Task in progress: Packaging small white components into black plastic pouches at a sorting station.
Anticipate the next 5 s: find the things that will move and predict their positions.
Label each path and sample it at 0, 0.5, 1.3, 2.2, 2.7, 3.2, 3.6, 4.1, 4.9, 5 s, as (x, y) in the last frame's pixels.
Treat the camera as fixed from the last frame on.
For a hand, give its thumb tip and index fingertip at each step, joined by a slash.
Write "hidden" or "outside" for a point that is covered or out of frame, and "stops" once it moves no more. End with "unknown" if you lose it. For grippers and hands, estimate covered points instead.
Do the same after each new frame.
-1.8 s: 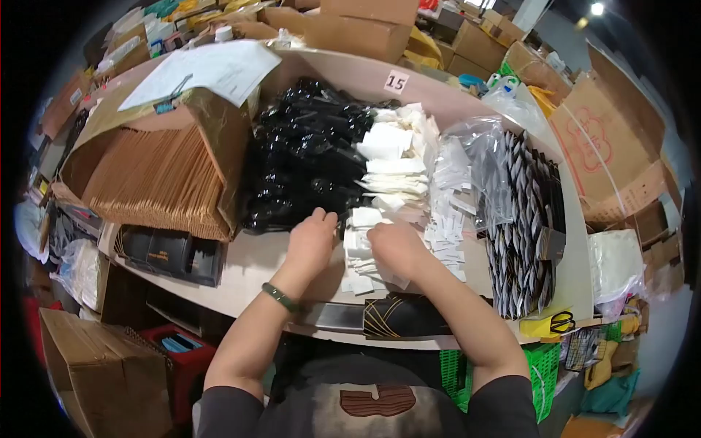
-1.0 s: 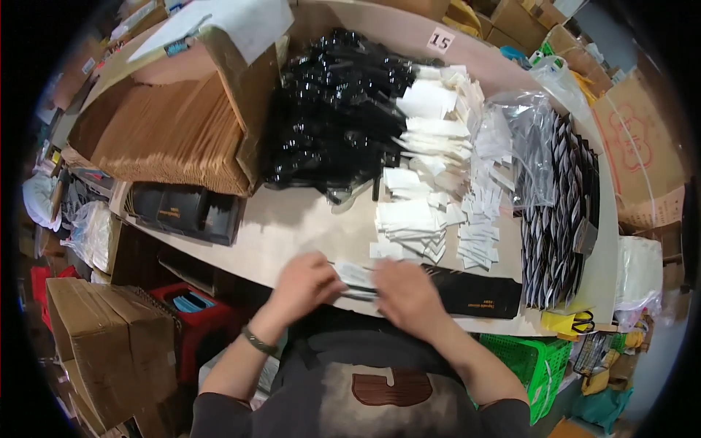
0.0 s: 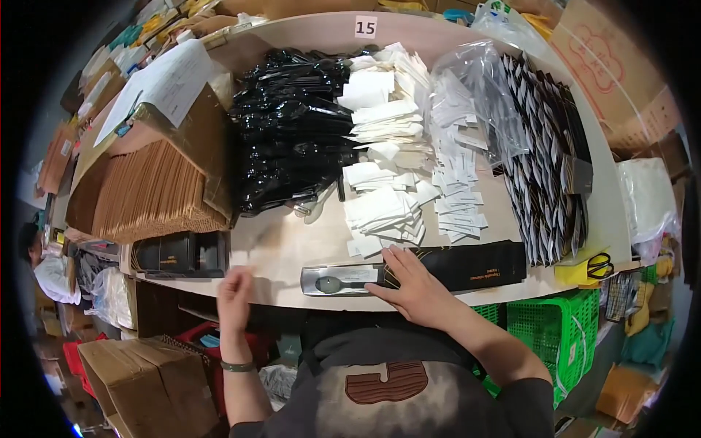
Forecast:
metal loading scoop: (345, 283) (354, 282) (379, 270) (364, 279) (355, 279) (355, 279) (355, 279) (356, 276) (347, 278) (345, 279)
black pouch with gold lines: (455, 267) (441, 278) hidden hidden hidden hidden hidden hidden hidden hidden
dark plastic spoon: (319, 204) (319, 204) (319, 204) (319, 204) (328, 199) (323, 209) (298, 262) (314, 269) (340, 280) (340, 280)
folded white napkin: hidden hidden hidden hidden hidden (378, 215) (352, 281) (354, 278) stops
small white toothpick packet: hidden hidden hidden hidden (465, 213) (409, 240) (350, 266) hidden hidden hidden
wooden chopsticks: hidden hidden hidden hidden hidden hidden hidden hidden (156, 199) (292, 249)
left hand: (246, 271)/(251, 271) (332, 271)/(317, 259) (367, 319)/(361, 293) (360, 291)/(365, 249) (326, 218)/(324, 199) (312, 225)/(311, 219) (283, 269)/(282, 269) (340, 275)/(332, 274) (188, 234)/(195, 224) (243, 265)/(248, 259)
right hand: (390, 296)/(370, 286) (381, 300)/(380, 276) (499, 249)/(512, 229) (409, 251)/(415, 245) (481, 214)/(485, 216) (395, 228)/(394, 221) (373, 283)/(376, 280) (376, 300)/(363, 282) (388, 299)/(373, 282) (390, 299)/(372, 285)

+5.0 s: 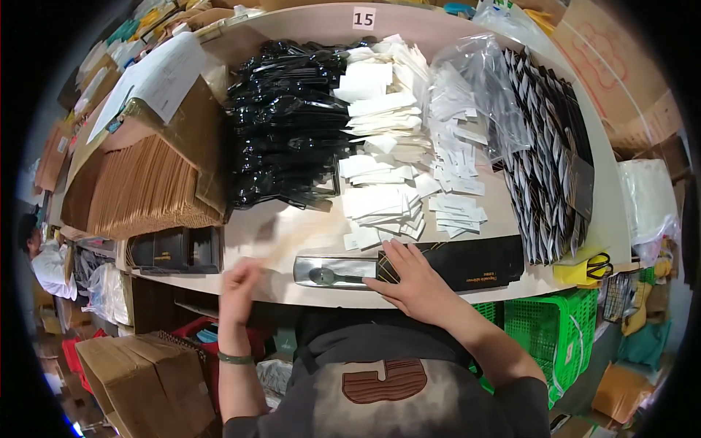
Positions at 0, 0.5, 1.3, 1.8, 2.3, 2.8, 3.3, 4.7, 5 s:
metal loading scoop: (341, 274) (350, 278) (412, 268) (364, 269) (351, 280) (347, 280) (347, 280) (338, 274) (349, 279)
black pouch with gold lines: (453, 265) (440, 277) hidden hidden hidden hidden hidden hidden hidden
dark plastic spoon: hidden hidden hidden hidden hidden hidden (298, 201) (333, 280) (333, 280)
folded white napkin: hidden hidden hidden hidden hidden hidden (379, 200) (353, 268) (353, 268)
wooden chopsticks: (287, 243) (343, 258) hidden hidden hidden hidden hidden hidden hidden
left hand: (237, 260)/(243, 253) (336, 265)/(320, 248) (385, 315)/(380, 292) (332, 302)/(327, 269) (325, 287)/(320, 251) (288, 207)/(291, 189) (284, 194)/(291, 185) (165, 190)/(165, 192) (183, 191)/(182, 183)
right hand: (386, 294)/(368, 280) (380, 301)/(377, 276) (467, 279)/(467, 250) (398, 269)/(411, 274) (478, 197)/(477, 186) (471, 214)/(480, 206) (392, 205)/(395, 204) (365, 289)/(359, 278) (373, 284)/(376, 280)

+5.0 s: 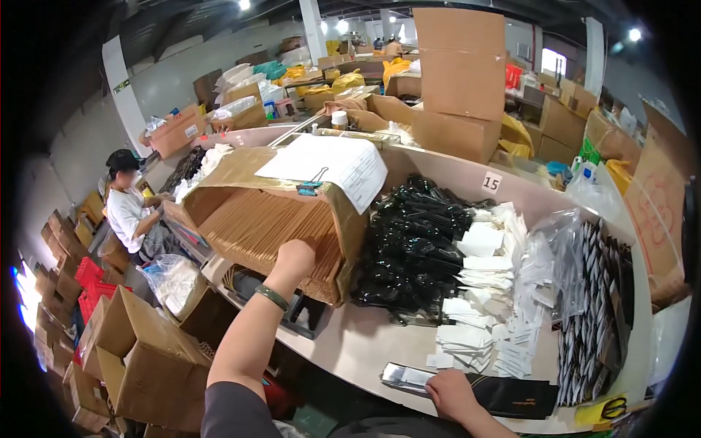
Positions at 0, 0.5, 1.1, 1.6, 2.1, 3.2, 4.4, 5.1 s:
metal loading scoop: (410, 381) (411, 374) (424, 374) (419, 365) (474, 391) (413, 384) (400, 377) (406, 373)
black pouch with gold lines: (498, 395) (499, 389) (484, 402) (502, 399) hidden hidden hidden hidden
black pouch with gold lines: hidden hidden hidden hidden (515, 389) (499, 390) (495, 390) (502, 392)
dark plastic spoon: hidden hidden hidden hidden hidden hidden (419, 288) (411, 369)
wooden chopsticks: hidden (385, 360) (428, 369) hidden hidden hidden hidden hidden
left hand: (308, 257)/(309, 249) (344, 348)/(346, 347) (424, 383)/(422, 363) (409, 367)/(427, 343) (440, 418)/(448, 400) (393, 394)/(415, 366) (402, 300)/(409, 293) (330, 272)/(333, 267)
right hand: (427, 390)/(431, 389) (437, 400)/(432, 383) (433, 400)/(443, 384) (428, 384)/(430, 373) (481, 411)/(488, 388) (430, 386)/(436, 385) (415, 381)/(419, 378) (425, 396)/(421, 384)

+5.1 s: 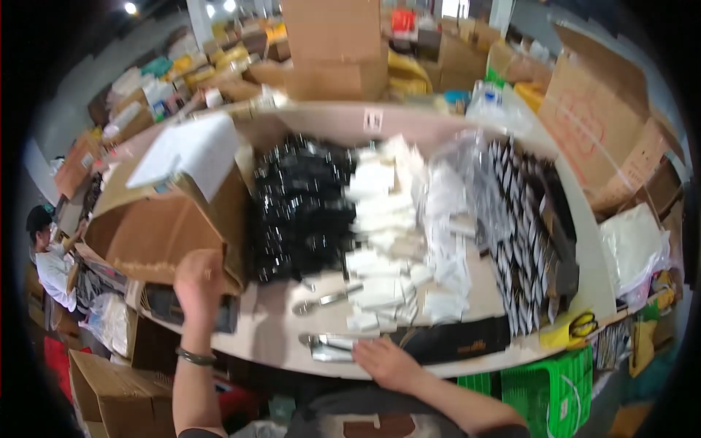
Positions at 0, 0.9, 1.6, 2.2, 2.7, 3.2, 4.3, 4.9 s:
metal loading scoop: (337, 349) (346, 352) (346, 358) (416, 349) (358, 349) (349, 354) (321, 356) (332, 353)
black pouch with gold lines: hidden hidden hidden (466, 338) (449, 342) (434, 345) (434, 345) (449, 347)
translucent grey plastic spoon: (323, 300) (323, 300) (323, 300) (323, 300) (323, 300) (323, 300) (311, 331) (329, 355)
folded white napkin: hidden hidden hidden hidden hidden hidden (327, 356) (344, 350)
left hand: (219, 271)/(220, 265) (272, 350)/(272, 345) (342, 371)/(345, 334) (389, 387)/(390, 367) (331, 376)/(329, 342) (334, 364)/(331, 334) (302, 339)/(303, 332) (228, 275)/(225, 277)
right hand: (367, 367)/(357, 356) (383, 367)/(368, 356) (368, 371)/(361, 358) (419, 373)/(420, 345) (391, 343)/(401, 346) (446, 274)/(449, 261) (341, 366)/(338, 356) (361, 370)/(348, 355)

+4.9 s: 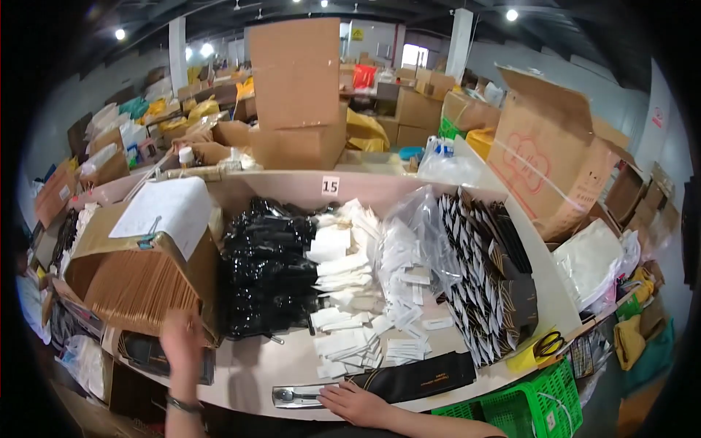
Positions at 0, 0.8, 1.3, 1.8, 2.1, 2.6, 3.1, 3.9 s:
metal loading scoop: (305, 399) (311, 399) (303, 384) (321, 368) (372, 385) (331, 390) (320, 399) (306, 399)
black pouch with gold lines: (414, 381) (404, 379) (399, 384) (470, 336) hidden hidden hidden hidden
black pouch with gold lines: hidden hidden hidden hidden (432, 367) (415, 377) (399, 380) (399, 380)
left hand: (201, 327)/(198, 329) (244, 396)/(248, 393) (333, 397)/(324, 380) (291, 379)/(288, 373) (357, 423)/(351, 404) (308, 415)/(302, 389) (298, 401)/(292, 376) (292, 323)/(294, 304)
right hand: (335, 412)/(320, 399) (357, 404)/(337, 397) (345, 406)/(341, 389) (380, 358)/(383, 354) (392, 397)/(392, 381) (360, 387)/(372, 388) (412, 318)/(413, 311) (324, 397)/(327, 394)

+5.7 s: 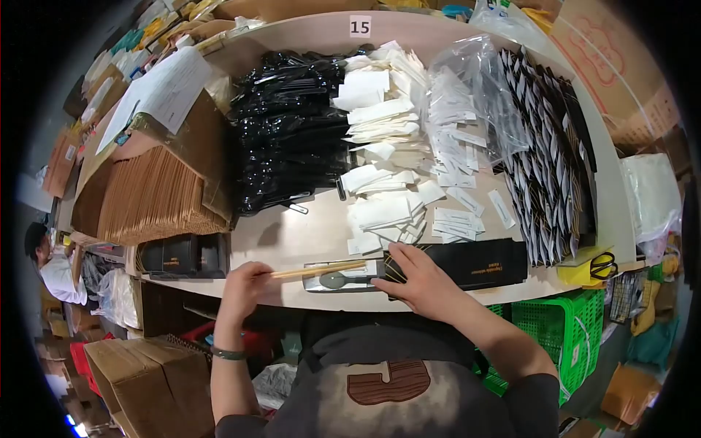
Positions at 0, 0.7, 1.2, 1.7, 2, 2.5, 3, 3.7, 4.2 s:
metal loading scoop: (347, 279) (347, 279) (335, 268) (433, 282) (360, 261) (356, 281) (345, 279) (345, 279) (331, 277)
black pouch with gold lines: (458, 265) (450, 273) (491, 274) hidden hidden hidden hidden hidden hidden
black pouch with gold lines: hidden hidden hidden (479, 262) (465, 266) (453, 269) stops
folded white napkin: hidden hidden hidden hidden hidden hidden (381, 206) (338, 277) hidden
wooden chopsticks: (315, 270) (340, 262) hidden hidden hidden hidden hidden hidden hidden
left hand: (273, 278)/(274, 271) (344, 286)/(324, 251) (324, 274)/(329, 249) (398, 323)/(402, 296) (340, 299)/(335, 268) (347, 301)/(355, 259) (302, 229)/(305, 213) (295, 183)/(304, 164) (362, 280)/(362, 272)
right hand: (395, 293)/(375, 281) (387, 298)/(374, 271) (370, 281)/(370, 274) (416, 299)/(412, 269) (394, 278)/(411, 275) (401, 248)/(406, 249) (405, 210)/(406, 206) (356, 280)/(351, 274) (393, 274)/(390, 258)

